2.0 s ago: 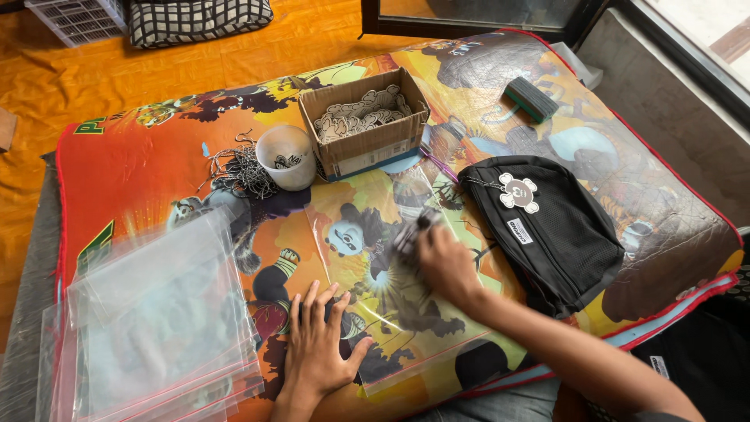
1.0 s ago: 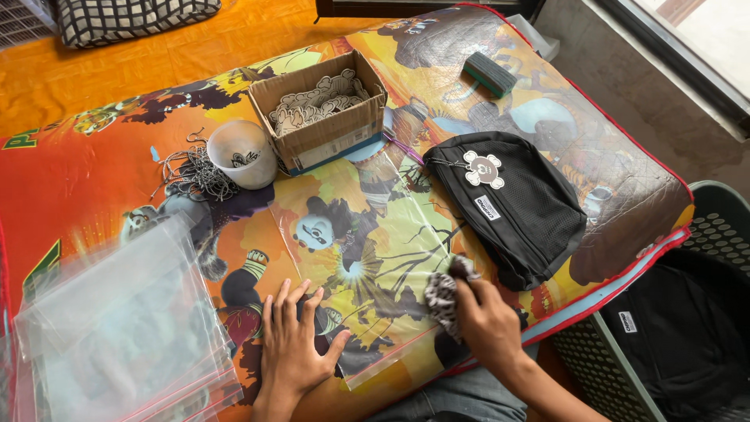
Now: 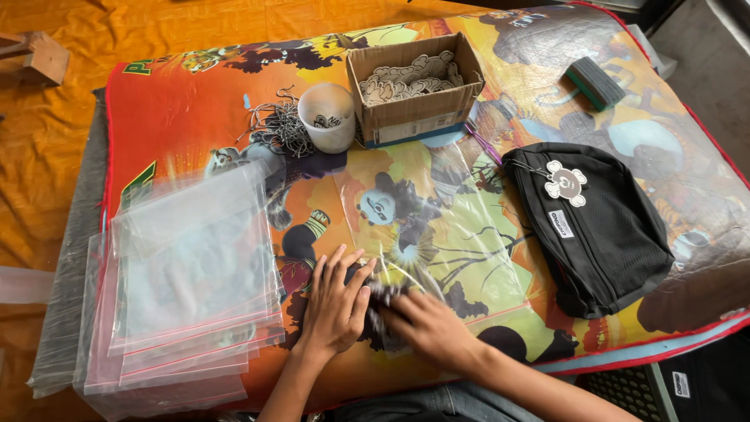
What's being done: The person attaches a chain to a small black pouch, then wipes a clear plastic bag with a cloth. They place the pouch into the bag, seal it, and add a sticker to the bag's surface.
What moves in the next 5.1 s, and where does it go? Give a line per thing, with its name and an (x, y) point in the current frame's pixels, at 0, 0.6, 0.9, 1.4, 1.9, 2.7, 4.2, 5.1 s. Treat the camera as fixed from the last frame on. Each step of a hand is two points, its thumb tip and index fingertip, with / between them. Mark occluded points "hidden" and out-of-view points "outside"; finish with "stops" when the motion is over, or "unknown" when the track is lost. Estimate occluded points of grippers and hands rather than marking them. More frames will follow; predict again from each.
brown and white patterned cloth: (387, 309) (376, 319) (396, 312) (350, 208) (355, 233) (426, 170) (569, 219) (417, 254)
clear plastic zip bag: (431, 240) (434, 243) (435, 247) (431, 245) (434, 244) (436, 250) (445, 254) (432, 240)
left hand: (366, 290)/(376, 261) (362, 291)/(376, 257) (367, 317)/(379, 261) (390, 324)/(375, 256) (386, 302)/(385, 273) (385, 304)/(389, 272) (369, 228)/(375, 240) (385, 263)/(378, 225)
right hand: (392, 323)/(380, 310) (384, 332)/(375, 317) (412, 299)/(389, 287) (359, 214)/(350, 196) (375, 246)/(359, 230) (440, 190)/(441, 173) (572, 210)/(557, 211) (435, 251)/(425, 232)

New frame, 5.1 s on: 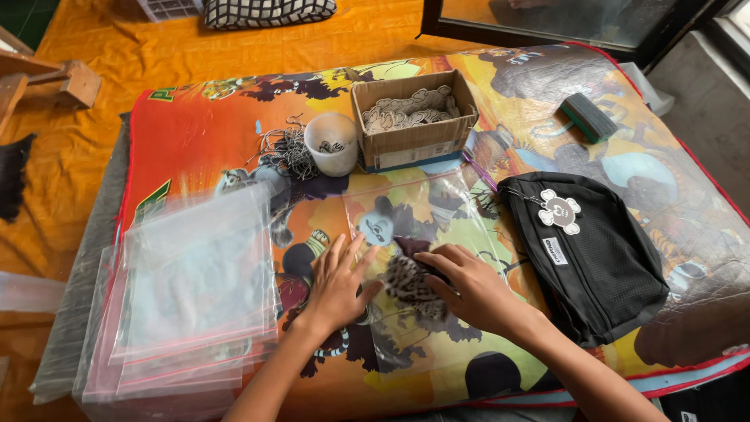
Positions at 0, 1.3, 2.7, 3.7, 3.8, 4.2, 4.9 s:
brown and white patterned cloth: (411, 277) (374, 299) (427, 189) (411, 253) (438, 228) (399, 295) (410, 318)
left hand: (382, 285)/(376, 248) (377, 331)/(345, 265) (374, 322)/(367, 283) stops
right hand: (429, 275)/(420, 256) (385, 312)/(372, 278) (422, 197)/(431, 183) (408, 279)/(406, 252) (435, 239)/(440, 229) (397, 321)/(399, 280) (422, 338)/(420, 308)

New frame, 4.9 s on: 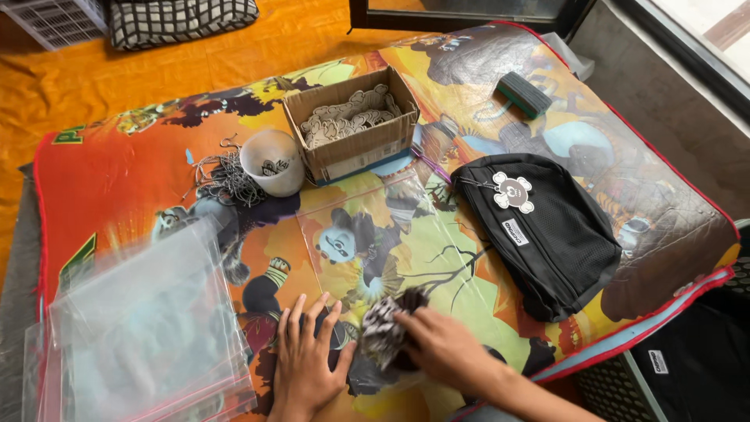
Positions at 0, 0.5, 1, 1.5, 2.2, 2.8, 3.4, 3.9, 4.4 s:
brown and white patterned cloth: (389, 328) (415, 327) (469, 280) (463, 304) (384, 363) (357, 331) (304, 224) (250, 257) (146, 339)
left hand: (353, 343)/(341, 304) (352, 343)/(340, 305) (353, 343)/(340, 305) (355, 342)/(341, 305) (350, 339)/(338, 302) (348, 360)/(329, 299) (362, 363)/(335, 302) (355, 363)/(342, 312) (360, 335)/(359, 338)
right hand: (404, 346)/(396, 316) (429, 342)/(422, 322) (477, 301)/(481, 279) (463, 321)/(468, 300) (399, 388)/(380, 365) (365, 326)/(349, 311) (311, 212)/(314, 210) (237, 260)/(243, 249) (392, 278)/(380, 257)

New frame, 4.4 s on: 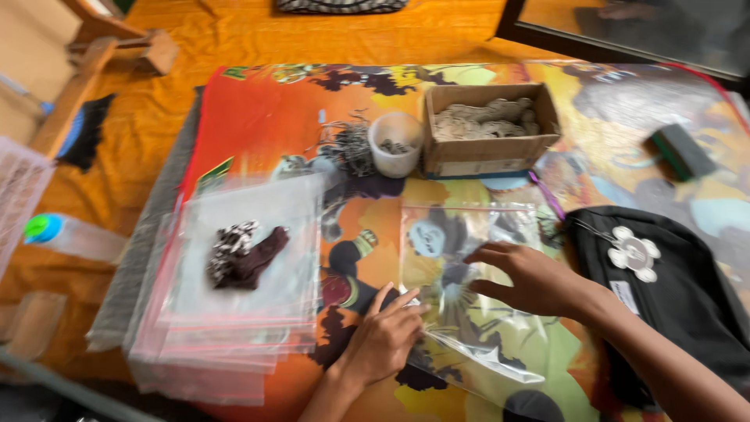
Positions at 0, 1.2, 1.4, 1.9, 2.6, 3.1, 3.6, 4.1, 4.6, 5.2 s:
clear plastic zip bag: (475, 293) (555, 313) (540, 306) (611, 300) (519, 294) (526, 275) (560, 279) (563, 283) (547, 284) (644, 309)
left hand: (421, 329)/(419, 332) (458, 386)/(463, 348) (445, 351)/(455, 342) (448, 288)/(448, 290) (449, 410)/(453, 377) (462, 354)/(465, 339) (471, 347)/(464, 353) (478, 362)/(470, 353) (449, 357)/(449, 338) (478, 388)/(452, 344)
right hand: (472, 288)/(463, 264) (546, 315)/(554, 333) (549, 278)/(541, 298) (549, 357)/(528, 324) (530, 391)/(545, 406) (548, 334)/(555, 345) (509, 356)/(523, 331) (509, 346)/(520, 352) (556, 348)/(553, 340) (623, 330)/(639, 320)

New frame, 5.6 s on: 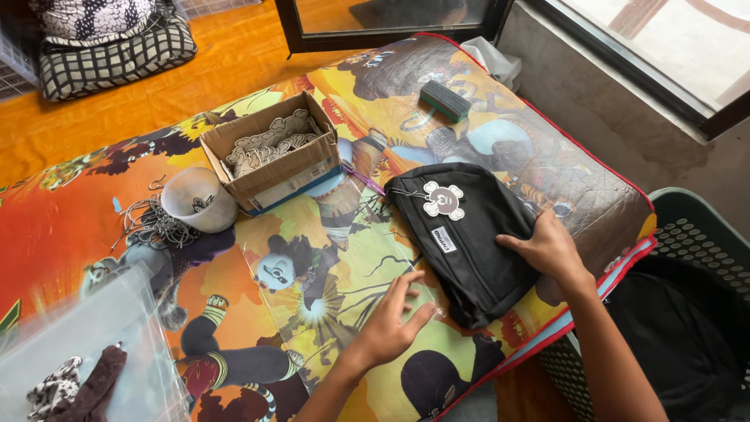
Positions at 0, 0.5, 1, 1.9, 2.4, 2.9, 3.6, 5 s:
clear plastic zip bag: (337, 293) (337, 293) (337, 293) (337, 293) (337, 293) (337, 293) (337, 293) (314, 298)
black pouch with bear tag: (469, 240) (479, 256) (438, 317) (358, 326) (378, 330) (392, 318) (376, 323) (452, 326)
left hand: (433, 304)/(425, 275) (436, 283)/(399, 252) (374, 273)/(393, 267) (332, 290)/(341, 291) (342, 291)/(330, 336) (328, 282)/(325, 278) (340, 282)/(336, 289) (375, 367)/(364, 354)
right hand: (498, 238)/(536, 226) (527, 267)/(526, 259) (491, 310)/(486, 267) (392, 331)/(378, 300) (409, 310)/(422, 297) (407, 262)/(397, 259) (392, 285)/(383, 247) (470, 323)/(452, 290)

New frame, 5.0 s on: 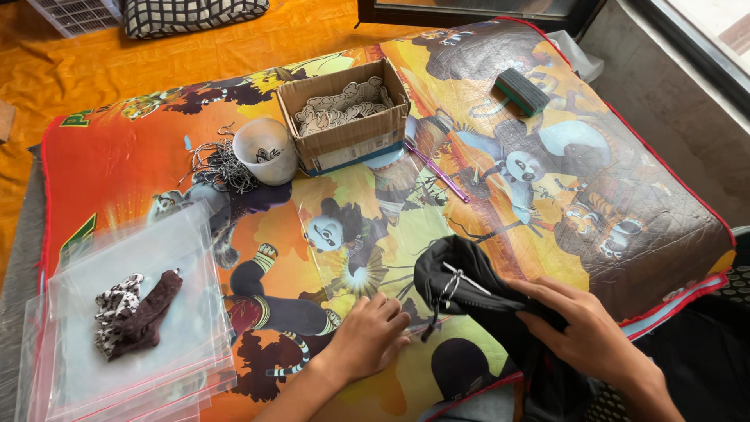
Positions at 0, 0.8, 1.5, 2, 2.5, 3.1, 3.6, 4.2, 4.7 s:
clear plastic zip bag: (377, 258) (385, 253) (385, 226) (380, 242) (381, 242) (381, 258) (380, 249) (380, 258) (379, 259)
black pouch with bear tag: (498, 316) (466, 348) (425, 305) (419, 302) (406, 290) (381, 260) (381, 255) (379, 250) (379, 247)
left hand: (406, 340)/(398, 326) (400, 301)/(400, 308) (423, 289)/(416, 295) (437, 370)/(405, 323) (423, 393)/(400, 331) (387, 347)/(359, 322) (359, 348)/(350, 332) (343, 361)/(345, 339) (361, 339)/(369, 335)
right hand: (519, 317)/(506, 281) (502, 356)/(484, 326) (444, 291)/(473, 263) (476, 277)/(479, 266) (483, 360)/(460, 272) (454, 314)/(458, 305) (441, 314)/(449, 310) (464, 296)/(464, 286) (469, 326)/(461, 313)

